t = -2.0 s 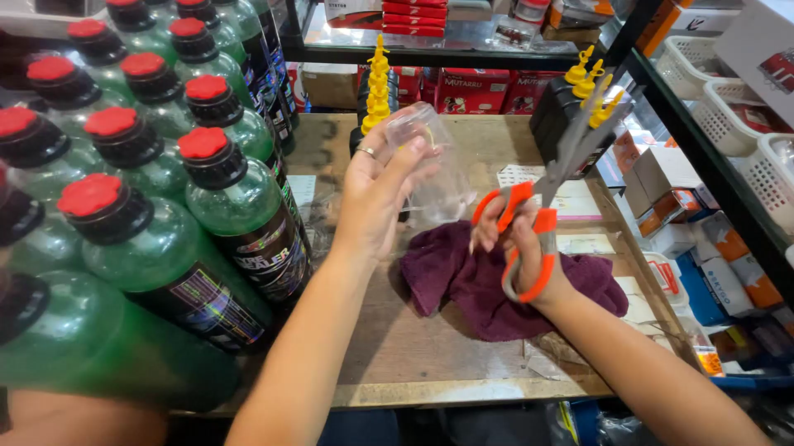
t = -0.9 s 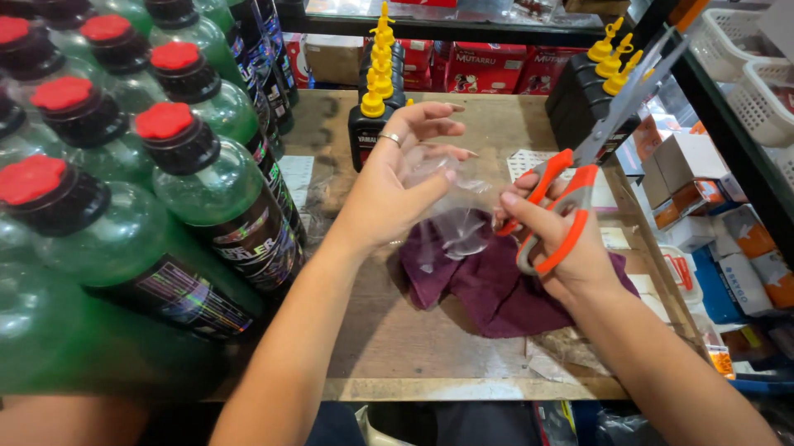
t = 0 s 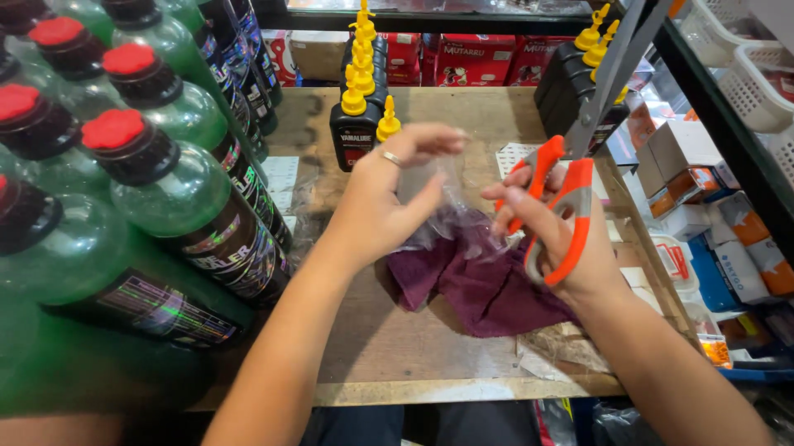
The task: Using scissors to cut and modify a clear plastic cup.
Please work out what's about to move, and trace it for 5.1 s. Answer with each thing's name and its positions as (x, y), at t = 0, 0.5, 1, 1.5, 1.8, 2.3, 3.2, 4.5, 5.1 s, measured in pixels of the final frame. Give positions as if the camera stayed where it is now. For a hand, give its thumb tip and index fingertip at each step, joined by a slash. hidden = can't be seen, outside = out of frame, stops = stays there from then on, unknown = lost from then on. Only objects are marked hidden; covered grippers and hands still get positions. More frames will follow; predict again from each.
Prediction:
clear plastic cup: (440, 208) (391, 206) (418, 215) (437, 183) (451, 186) (464, 208) (463, 208) (436, 185) (472, 185)
orange-handled scissors: (574, 159) (530, 203) (537, 196) (547, 177) (554, 191) (594, 176) (599, 157) (568, 149) (568, 154)
left hand: (448, 180)/(459, 135) (372, 172)/(393, 111) (408, 200)/(433, 139) (453, 185)/(445, 124) (456, 184)/(453, 130) (460, 202)/(475, 164) (466, 186)/(478, 152) (444, 182)/(436, 111) (474, 199)/(472, 195)
right hand: (512, 189)/(515, 174) (464, 263)/(470, 237) (477, 256)/(475, 236) (479, 239)/(485, 222) (477, 249)/(497, 213) (500, 230)/(522, 196) (510, 212)/(529, 183) (506, 211)/(506, 187) (497, 212)/(514, 183)

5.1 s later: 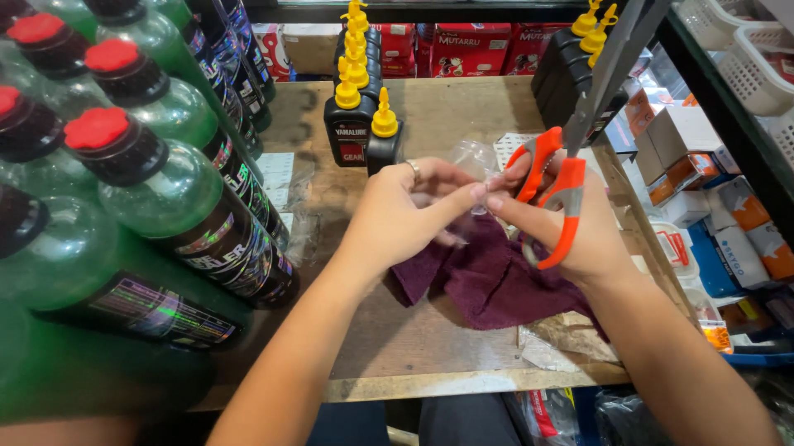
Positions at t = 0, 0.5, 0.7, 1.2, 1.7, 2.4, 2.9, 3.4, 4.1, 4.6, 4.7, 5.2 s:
clear plastic cup: (474, 180) (471, 187) (448, 150) (401, 6) outside outside (488, 96) (498, 138) (570, 158) (575, 145) (581, 145) (594, 145)
orange-handled scissors: (571, 146) (551, 150) (565, 148) (483, 192) (532, 168) (536, 173) (522, 165) (616, 119) (728, 107) (731, 110) (735, 110) (750, 105)
left hand: (477, 195)/(474, 190) (465, 224)/(480, 186) (459, 200)/(460, 127) (446, 97)/outside (523, 64)/outside (541, 93)/outside (479, 57)/outside (507, 112)/(481, 45) (521, 215)/(571, 164) (543, 217)/(583, 140) (549, 219)/(593, 137) (561, 212)/(605, 146)
right hand: (499, 207)/(516, 177) (494, 204)/(508, 183) (529, 176)/(511, 178) (480, 227)/(446, 219) (526, 219)/(474, 194) (526, 219)/(478, 201) (558, 188)/(477, 228) (587, 144)/(545, 147) (630, 131)/(635, 113) (634, 128)/(642, 115) (638, 128)/(646, 113) (651, 123)/(658, 98)

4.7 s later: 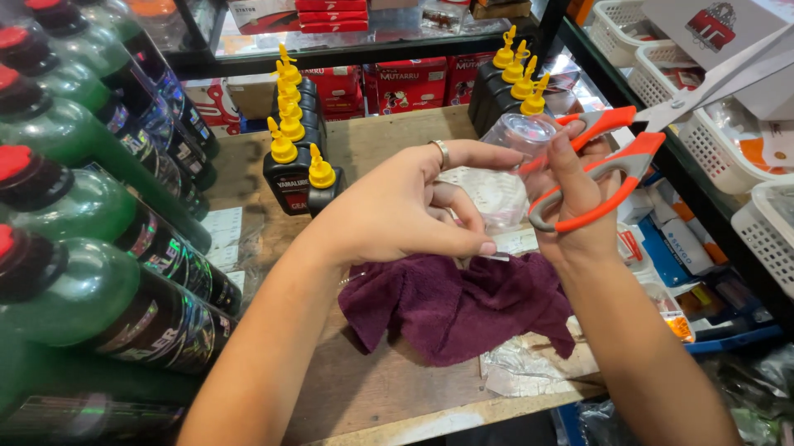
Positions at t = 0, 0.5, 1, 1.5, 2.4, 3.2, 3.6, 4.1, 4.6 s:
clear plastic cup: (509, 171) (519, 170) (519, 170) (527, 164) outside (378, 12) (373, 7) (354, 1) outside
orange-handled scissors: (645, 121) (657, 116) (661, 118) (664, 116) (481, 194) (479, 192) (476, 190) (471, 195) (472, 200)
left hand: (482, 254)/(515, 165) (492, 247)/(525, 175) (480, 246)/(527, 171) (482, 235)/(525, 162) (422, 128)/outside (430, 128)/outside (430, 126)/outside (416, 125)/outside (415, 130)/outside
right hand: (561, 146)/(568, 129) (572, 141)/(576, 115) (571, 142)/(582, 128) (586, 131)/(585, 121) (495, 259)/(433, 221) (479, 260)/(448, 229) (491, 264)/(458, 236) (460, 250)/(468, 249) (484, 264)/(464, 249)

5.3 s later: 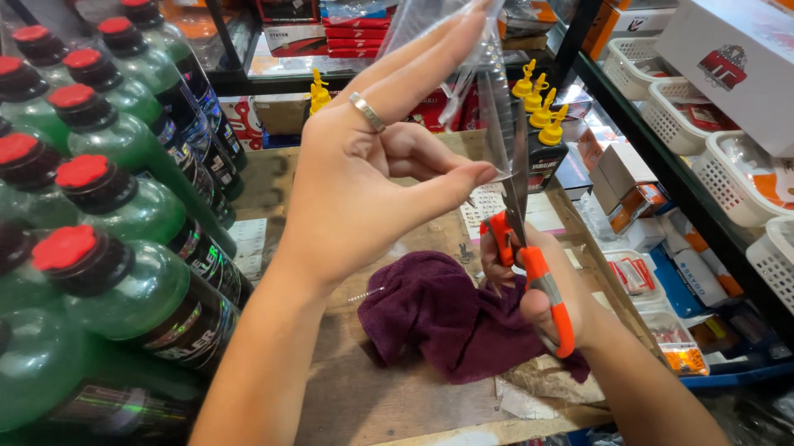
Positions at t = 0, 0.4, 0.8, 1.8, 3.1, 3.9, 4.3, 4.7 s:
clear plastic cup: (447, 52) (436, 49) (409, 33) (441, 23) (459, 37) (510, 85) (512, 84) (537, 76)
orange-handled scissors: (516, 225) (512, 220) (504, 211) (502, 209) (510, 206) (516, 200) (534, 199) (547, 193)
left hand: (487, 190)/(476, 32) (480, 181)/(473, 31) (465, 171)/(454, 31) (478, 185)/(469, 53) (487, 193)/(482, 67) (488, 191)/(490, 80) (418, 107)/(447, 71) (536, 215)/(581, 184)
right hand: (551, 304)/(486, 260) (548, 290)/(479, 248) (492, 271)/(489, 256) (493, 271)/(488, 260) (530, 270)/(493, 268) (529, 257)/(499, 263) (540, 252)/(506, 259) (549, 245)/(515, 252)

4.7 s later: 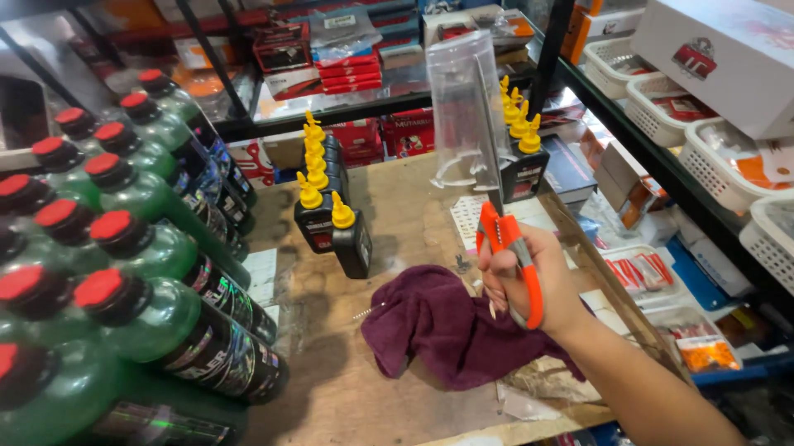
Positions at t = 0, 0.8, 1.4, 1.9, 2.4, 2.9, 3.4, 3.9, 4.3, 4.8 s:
clear plastic cup: (466, 109) (496, 133) (476, 84) (408, 109) (386, 136) (401, 150) (432, 174) (386, 129) (356, 111) (364, 137)
orange-handled scissors: (498, 208) (523, 216) (500, 197) (473, 220) (467, 230) (465, 231) (467, 231) (461, 238) (446, 250) (443, 256)
left hand: (414, 241)/(433, 214) (595, 414)/(643, 391) (487, 260)/(494, 249) (417, 162)/(376, 119) (408, 173)/(364, 151) (389, 184)/(398, 172) (408, 201)/(418, 165) (395, 191)/(374, 115) (379, 155)/(364, 108) (367, 150)/(350, 130)
right hand: (498, 257)/(483, 265) (526, 268)/(516, 277) (500, 234)/(486, 248) (469, 272)/(473, 273) (467, 285)/(471, 282) (481, 277)/(462, 283) (491, 265)/(444, 271) (484, 277)/(441, 283) (461, 296)/(432, 296) (455, 302)/(432, 304)

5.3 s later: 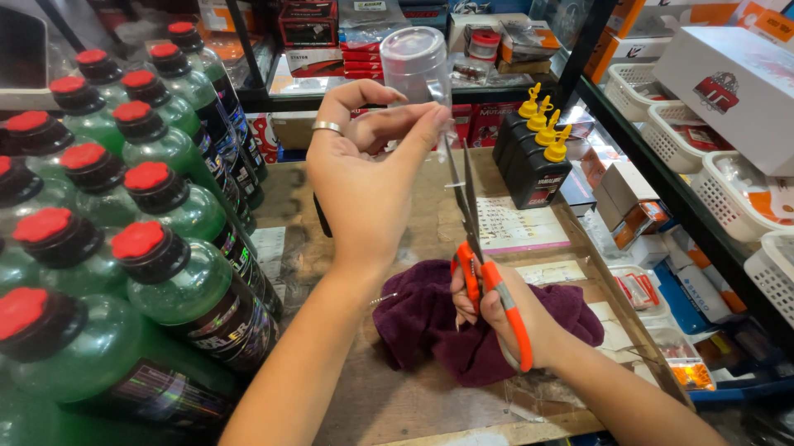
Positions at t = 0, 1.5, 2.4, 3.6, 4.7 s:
clear plastic cup: (418, 87) (395, 76) (441, 114) (441, 90) (444, 144)
orange-handled scissors: (475, 248) (475, 239) (486, 231) (491, 229) (497, 227)
left hand: (435, 120)/(392, 101) (420, 110)/(372, 113) (461, 141)/(452, 88) (469, 153)/(455, 72) (462, 132)/(429, 88)
right hand: (486, 292)/(454, 290) (467, 287)/(470, 290) (475, 281)/(479, 285) (476, 279)/(484, 283) (486, 276)/(486, 281)

